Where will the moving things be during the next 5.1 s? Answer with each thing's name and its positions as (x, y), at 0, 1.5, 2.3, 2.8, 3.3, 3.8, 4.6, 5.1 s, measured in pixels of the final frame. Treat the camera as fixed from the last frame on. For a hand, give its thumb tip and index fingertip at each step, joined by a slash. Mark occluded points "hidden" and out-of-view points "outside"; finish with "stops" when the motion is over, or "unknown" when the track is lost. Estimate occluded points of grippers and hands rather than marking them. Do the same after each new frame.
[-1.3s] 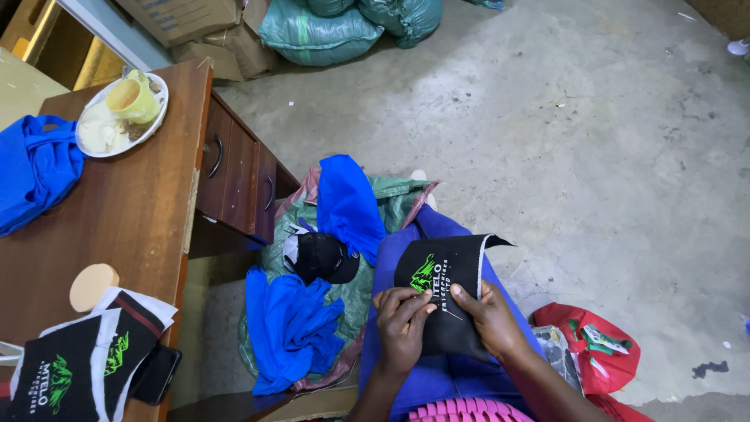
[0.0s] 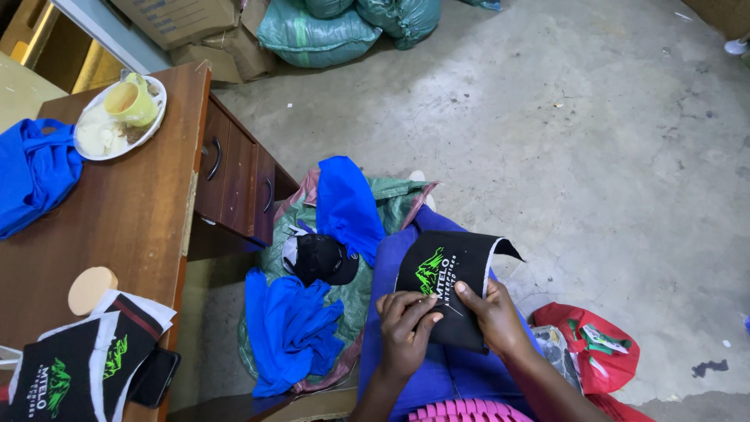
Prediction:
black fabric panel with green and white MTELO logo: (449, 286) (442, 301) stops
left hand: (440, 312)/(437, 299) (439, 310)/(435, 297) (427, 302)/(422, 288) stops

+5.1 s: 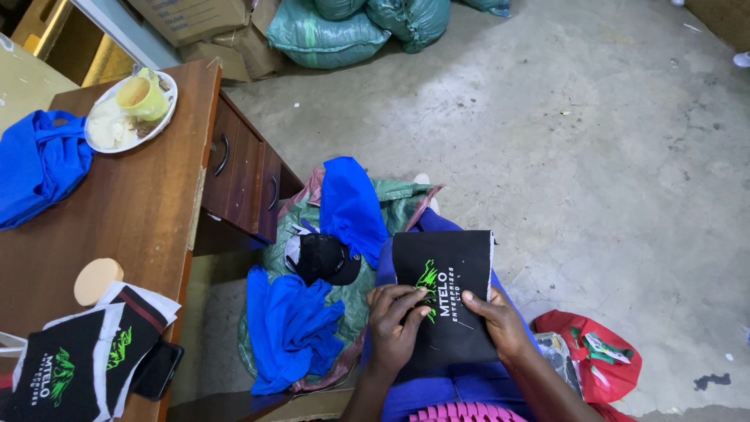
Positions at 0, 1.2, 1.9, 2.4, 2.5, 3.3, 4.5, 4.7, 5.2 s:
black fabric panel with green and white MTELO logo: (444, 299) (439, 300) (443, 304) (451, 289) (451, 289) (450, 280) (447, 296) (453, 291) (437, 271)
left hand: (429, 305)/(426, 292) (427, 305)/(423, 294) (432, 310)/(428, 296) (432, 310)/(429, 295) (432, 309)/(428, 294) (429, 304)/(425, 291) (278, 304)/(256, 284) (408, 304)/(418, 255) (471, 331)/(486, 313)
right hand: (461, 294)/(450, 284) (457, 300)/(444, 284) (462, 294)/(452, 282) (466, 294)/(457, 281) (466, 294)/(457, 280) (461, 294)/(453, 274) (473, 305)/(461, 279) (476, 291)/(460, 281) (480, 273)/(467, 290)

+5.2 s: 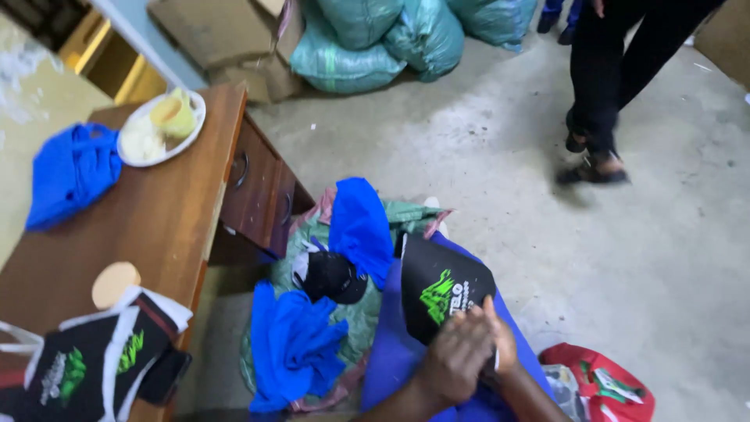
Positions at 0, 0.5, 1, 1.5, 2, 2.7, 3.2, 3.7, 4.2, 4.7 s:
black fabric panel with green and white MTELO logo: (446, 294) (453, 310) (461, 309) (462, 312) (458, 312) (438, 315) (434, 313) (459, 284) (455, 288) (457, 295)
left hand: (480, 355)/(495, 338) (392, 293)/(404, 278) (403, 304)/(409, 282) (394, 311)/(380, 286) (403, 318)/(411, 300) (386, 323)/(385, 300) (387, 324)/(377, 295) outside outside outside
right hand: (489, 299)/(476, 315) (492, 294)/(465, 289) (469, 335)/(462, 302) (462, 345)/(456, 319) (460, 348)/(458, 314) (447, 348)/(443, 316) (451, 326)/(440, 307) (485, 281)/(481, 260) (478, 284)/(471, 282) (481, 292)/(468, 277)

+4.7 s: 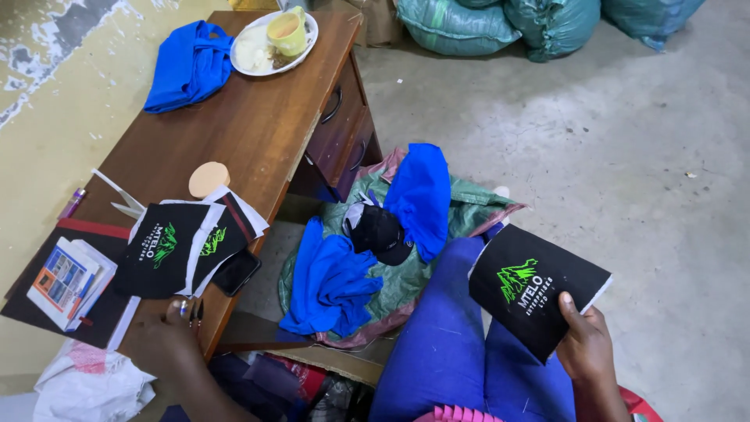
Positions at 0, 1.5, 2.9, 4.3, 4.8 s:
blue lighter: (183, 311) (500, 315) (501, 304) (512, 313) (515, 315)
left hand: (174, 303)/(159, 317) (492, 295)/(501, 323) (495, 282)/(502, 313) (510, 296)/(511, 318) (514, 298)/(514, 321)
right hand: (565, 295)/(551, 276) (562, 309)/(533, 311) (559, 317)/(535, 301) (583, 309)/(554, 295) (580, 308)/(552, 285)

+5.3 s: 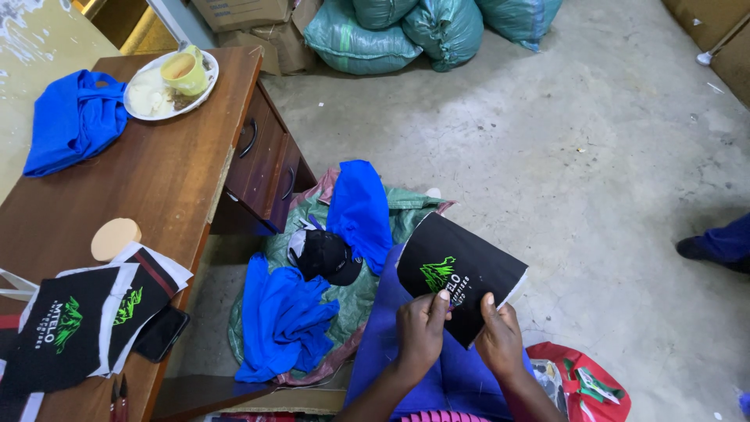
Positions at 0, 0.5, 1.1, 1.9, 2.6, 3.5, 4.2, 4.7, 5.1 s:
black fabric panel with green and white MTELO logo: (459, 275) (419, 319) (439, 289) (448, 299) (447, 307) (455, 310) stops
blue lighter: (448, 307) (377, 254) (277, 280) (87, 412) hidden hidden hidden hidden hidden
left hand: (443, 292)/(449, 312) (360, 254)/(401, 262) (282, 288)/(269, 270) (147, 378)/(126, 371) (391, 328)/(385, 295) (444, 317)/(451, 293) stops
right hand: (487, 290)/(469, 310) (436, 309)/(410, 305) (471, 289)/(461, 275) (465, 295)/(467, 282) (478, 302)/(478, 292) (487, 312)/(482, 303) (485, 304)/(482, 298) (484, 304)/(482, 298) (484, 303)/(478, 294)

